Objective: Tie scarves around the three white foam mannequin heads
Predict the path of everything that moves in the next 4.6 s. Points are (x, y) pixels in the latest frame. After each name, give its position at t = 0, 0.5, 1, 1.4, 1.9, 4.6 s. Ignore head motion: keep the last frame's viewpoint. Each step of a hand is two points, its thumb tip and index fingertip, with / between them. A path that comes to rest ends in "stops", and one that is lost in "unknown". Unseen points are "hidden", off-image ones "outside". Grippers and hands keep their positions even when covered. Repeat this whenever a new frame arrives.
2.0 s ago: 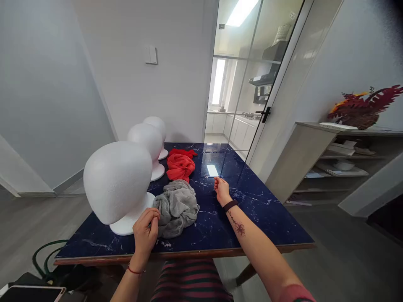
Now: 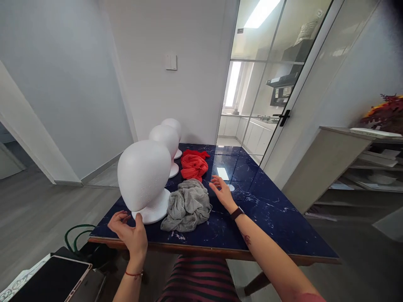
white foam mannequin head: (145, 179) (145, 178) (144, 178) (187, 165) (217, 173) (206, 165)
gray scarf: (188, 206) (182, 206) (191, 201) (244, 175) (249, 186) (251, 186)
left hand: (139, 215)/(126, 215) (154, 205)/(142, 195) (156, 201)/(145, 193) (199, 192)/(188, 182) (222, 197)/(202, 180) (199, 203)/(198, 178)
right hand: (210, 184)/(211, 177) (186, 219)/(184, 203) (201, 199)/(200, 196) (259, 168)/(252, 168) (259, 176)/(262, 176) (208, 192)/(205, 176)

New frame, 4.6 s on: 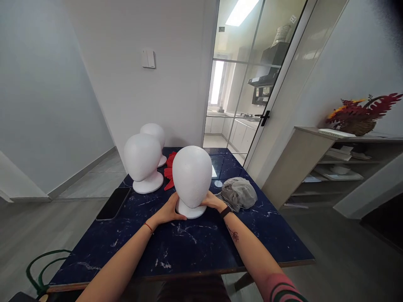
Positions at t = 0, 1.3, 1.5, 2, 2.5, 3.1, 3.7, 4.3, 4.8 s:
right hand: (195, 207)/(192, 188) (193, 209)/(196, 187) (193, 209)/(195, 188) (193, 209)/(195, 189) (193, 209)/(196, 186) (192, 210)/(196, 186) (191, 210)/(196, 187) (195, 217)/(200, 186) (226, 204)/(224, 202)

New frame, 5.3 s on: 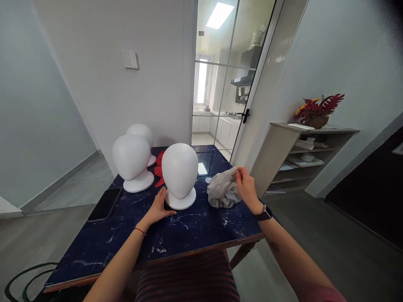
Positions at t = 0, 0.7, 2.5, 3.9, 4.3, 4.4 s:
gray scarf: (224, 189) (204, 210) (193, 168) (179, 223) (173, 221) (166, 217)
left hand: (174, 211)/(168, 191) (185, 217)/(189, 207) (101, 190)/(107, 179) (176, 214)/(179, 208) (168, 198)/(168, 199) (163, 194)/(164, 196)
right hand: (237, 172)/(234, 172) (216, 211)/(206, 184) (257, 148)/(256, 156) (198, 197)/(196, 194) (202, 189)/(201, 190) (203, 188)/(203, 188)

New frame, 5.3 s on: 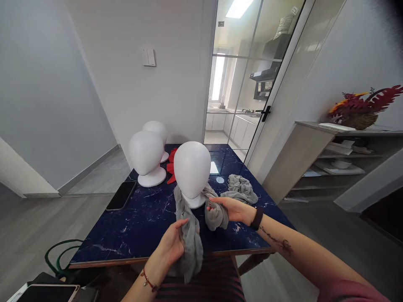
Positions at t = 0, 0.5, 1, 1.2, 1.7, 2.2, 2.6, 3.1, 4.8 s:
gray scarf: (196, 221) (202, 221) (201, 218) (198, 218) (200, 222) (205, 226) (204, 224) (199, 213) (191, 219)
left hand: (191, 222)/(193, 222) (197, 223)/(198, 219) (199, 223)/(202, 223) (205, 226)/(204, 223) (189, 218)/(189, 217) (180, 215)/(182, 211) (177, 214)/(180, 210) (179, 216)/(180, 212) (176, 218)/(180, 218)
right hand: (209, 199)/(209, 203) (202, 209)/(199, 209) (201, 205)/(196, 207) (198, 208)/(193, 210) (223, 232)/(213, 214) (245, 241)/(238, 235) (268, 235)/(267, 230) (263, 183)/(257, 182) unknown

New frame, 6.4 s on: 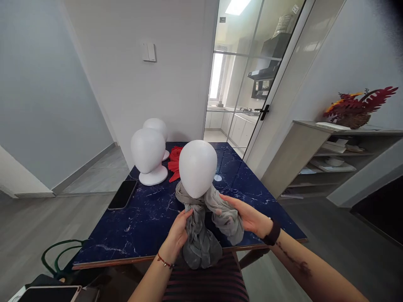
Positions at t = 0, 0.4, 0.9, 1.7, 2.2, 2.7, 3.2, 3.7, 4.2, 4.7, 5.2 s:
gray scarf: (204, 218) (207, 223) (206, 225) (203, 224) (189, 225) (183, 223) (188, 208) (189, 208) (190, 208) (190, 214) (190, 214)
right hand: (219, 195)/(211, 202) (224, 196)/(217, 199) (232, 225)/(233, 223) (207, 212)/(201, 218) (193, 211)/(184, 214) (183, 220)/(179, 212) (210, 235)/(200, 229) (212, 238)/(203, 224) (222, 233)/(210, 220) (208, 233)/(207, 216) (203, 223)/(198, 220)

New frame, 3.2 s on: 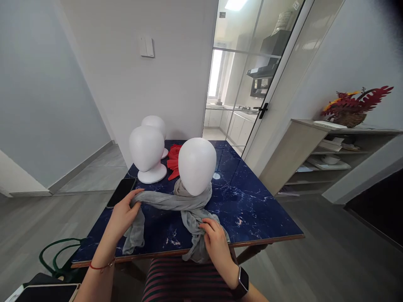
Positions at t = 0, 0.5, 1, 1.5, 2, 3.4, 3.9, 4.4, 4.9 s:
gray scarf: (188, 206) (188, 206) (190, 206) (189, 211) (189, 212) (185, 216) (186, 217) (190, 217) (192, 214)
left hand: (142, 200)/(145, 191) (150, 200)/(153, 195) (148, 197)/(150, 193) (149, 208)/(154, 203) (142, 225)/(150, 221) (179, 217)/(178, 208) (184, 216)/(182, 213) (184, 206)/(186, 204) (190, 205)/(192, 202)
right hand: (209, 233)/(199, 227) (211, 235)/(202, 222) (221, 230)/(210, 218) (207, 231)/(207, 214) (202, 220)/(197, 218) (192, 210)/(186, 201) (192, 211)/(190, 207) (201, 207)/(198, 201) (209, 198)/(206, 194)

